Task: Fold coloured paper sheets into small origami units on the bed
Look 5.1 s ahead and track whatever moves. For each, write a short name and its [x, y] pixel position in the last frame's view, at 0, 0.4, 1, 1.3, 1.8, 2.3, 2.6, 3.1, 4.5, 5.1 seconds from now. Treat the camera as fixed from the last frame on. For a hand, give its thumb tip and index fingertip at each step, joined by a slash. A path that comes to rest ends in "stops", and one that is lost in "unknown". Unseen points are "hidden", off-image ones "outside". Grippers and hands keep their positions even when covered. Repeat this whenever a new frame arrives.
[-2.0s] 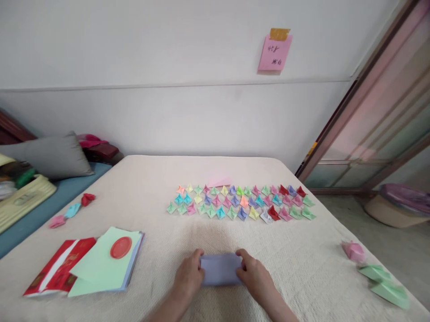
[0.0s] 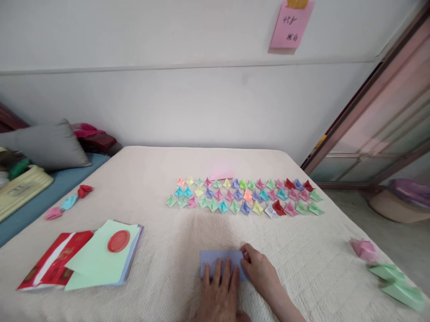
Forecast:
lavender paper sheet: [222, 263] [222, 263] [222, 263] [221, 263] [226, 248] [218, 251] [214, 256] [216, 261] stops
left hand: [247, 316]/[237, 266] [247, 313]/[237, 265] [249, 315]/[237, 265] [244, 312]/[237, 265] [212, 257]/[194, 223] [199, 242]/[192, 224] [197, 245]/[195, 227] [208, 284]/[213, 280] [237, 316]/[232, 267] [237, 314]/[231, 264]
right hand: [249, 261]/[241, 256] [249, 261]/[243, 255] [248, 260]/[244, 256] [248, 261]/[245, 257] [249, 243]/[252, 242] [234, 269]/[233, 236] [237, 272]/[223, 270] [241, 276]/[232, 281] [243, 260]/[242, 258] [243, 259]/[243, 258]

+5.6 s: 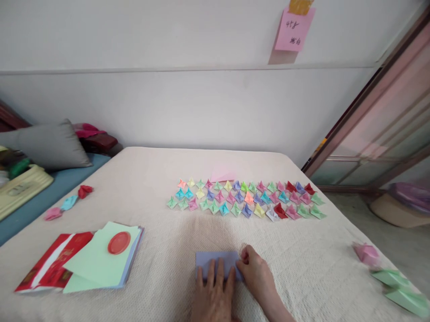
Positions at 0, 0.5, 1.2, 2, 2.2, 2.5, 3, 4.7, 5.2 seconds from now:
lavender paper sheet: [217, 264] [217, 264] [217, 264] [216, 264] [216, 263] [216, 263] [213, 264] [216, 259] [231, 261]
left hand: [239, 319]/[233, 268] [240, 316]/[233, 267] [241, 316]/[234, 268] [227, 298]/[232, 269] [226, 293]/[232, 268] [228, 290]/[232, 269] [229, 307]/[231, 272] [214, 275]/[217, 278] unknown
right hand: [245, 263]/[244, 261] [245, 263]/[244, 262] [245, 263]/[243, 262] [243, 263]/[238, 263] [243, 262]/[238, 263] [243, 262]/[238, 264] [232, 264]/[225, 264] [230, 279]/[229, 273] [243, 273]/[244, 277]

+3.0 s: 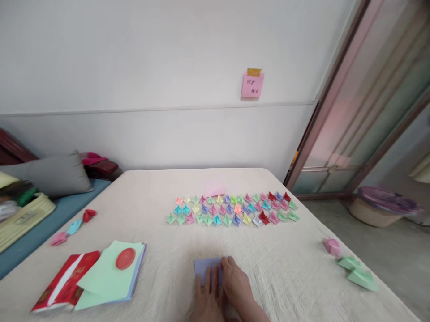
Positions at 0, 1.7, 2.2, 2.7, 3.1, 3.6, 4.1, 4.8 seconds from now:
lavender paper sheet: [210, 269] [212, 263] [223, 259] [229, 247] [209, 249] [210, 254] [212, 252] [225, 258]
left hand: [226, 306]/[226, 274] [211, 276]/[214, 282] unknown
right hand: [226, 267]/[220, 269] [224, 278]/[223, 274] [232, 268]/[234, 271] [240, 267]/[238, 272] [226, 273]/[222, 255] [295, 262]/[304, 260] [227, 252]/[221, 238] [231, 260]/[228, 259]

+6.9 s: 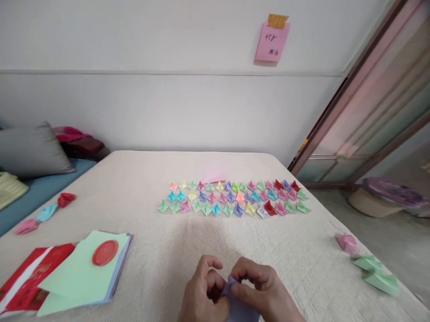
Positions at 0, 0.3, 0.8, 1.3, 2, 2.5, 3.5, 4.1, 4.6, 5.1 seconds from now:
lavender paper sheet: [240, 305] [240, 310] [241, 309] [241, 308] [237, 293] [239, 292] [242, 296] [228, 279] [213, 276] [206, 259]
left hand: [226, 298]/[221, 271] [226, 303]/[224, 272] [227, 302]/[224, 273] [228, 300]/[224, 270] [218, 284]/[208, 258] [216, 290]/[218, 293] [218, 280]/[209, 263] [216, 275]/[210, 250] [196, 259]/[198, 242] [230, 303]/[221, 262]
right hand: [230, 284]/[233, 288] [229, 281]/[234, 294] [230, 282]/[234, 294] [232, 276]/[240, 293] [242, 267]/[244, 284] [246, 270]/[247, 285] [245, 266]/[248, 281] [231, 253]/[234, 265] [230, 268]/[229, 276] [227, 261]/[224, 270]

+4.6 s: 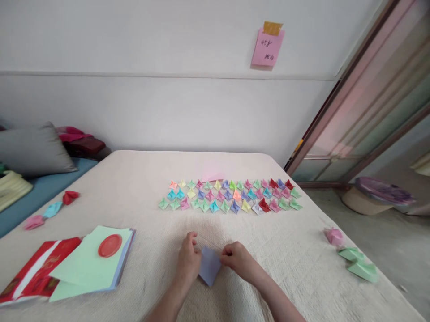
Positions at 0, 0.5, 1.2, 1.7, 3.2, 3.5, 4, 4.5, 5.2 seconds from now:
lavender paper sheet: [210, 266] [204, 251] [210, 256] [208, 257] [205, 261] [224, 235] [304, 231] [225, 222] [210, 237]
left hand: [194, 251]/[197, 236] [225, 290]/[218, 254] [232, 300]/[217, 252] [233, 298]/[214, 250] [208, 307]/[202, 274] [210, 258]/[206, 243] [211, 264]/[209, 249] [227, 254]/[229, 246] [210, 243]/[214, 243]
right hand: [225, 258]/[224, 265] [223, 252]/[221, 261] [222, 252]/[220, 259] [219, 255]/[221, 257] [217, 255]/[218, 248] [238, 231]/[238, 227] [305, 228]/[304, 227] [239, 234]/[239, 246] [268, 226]/[272, 218]

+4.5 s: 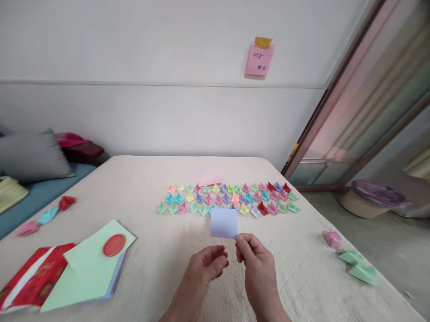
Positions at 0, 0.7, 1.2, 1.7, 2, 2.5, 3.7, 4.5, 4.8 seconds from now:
lavender paper sheet: [224, 224] [209, 239] [214, 242] [215, 245] [215, 245] [215, 248] [214, 245] [215, 245] [220, 244]
left hand: [226, 256]/[229, 248] [209, 246]/[213, 245] [213, 249]/[218, 247] [212, 250]/[218, 248] [212, 250]/[218, 248] [215, 251]/[220, 252] [200, 237]/[202, 235] [208, 247]/[210, 241] [213, 253]/[214, 244]
right hand: [238, 236]/[238, 248] [266, 227]/[271, 219] [230, 243]/[230, 228] [226, 245]/[227, 230] [225, 246]/[227, 230] [228, 250]/[228, 233] [233, 252]/[231, 231] [235, 266]/[220, 260] [229, 266]/[221, 270]

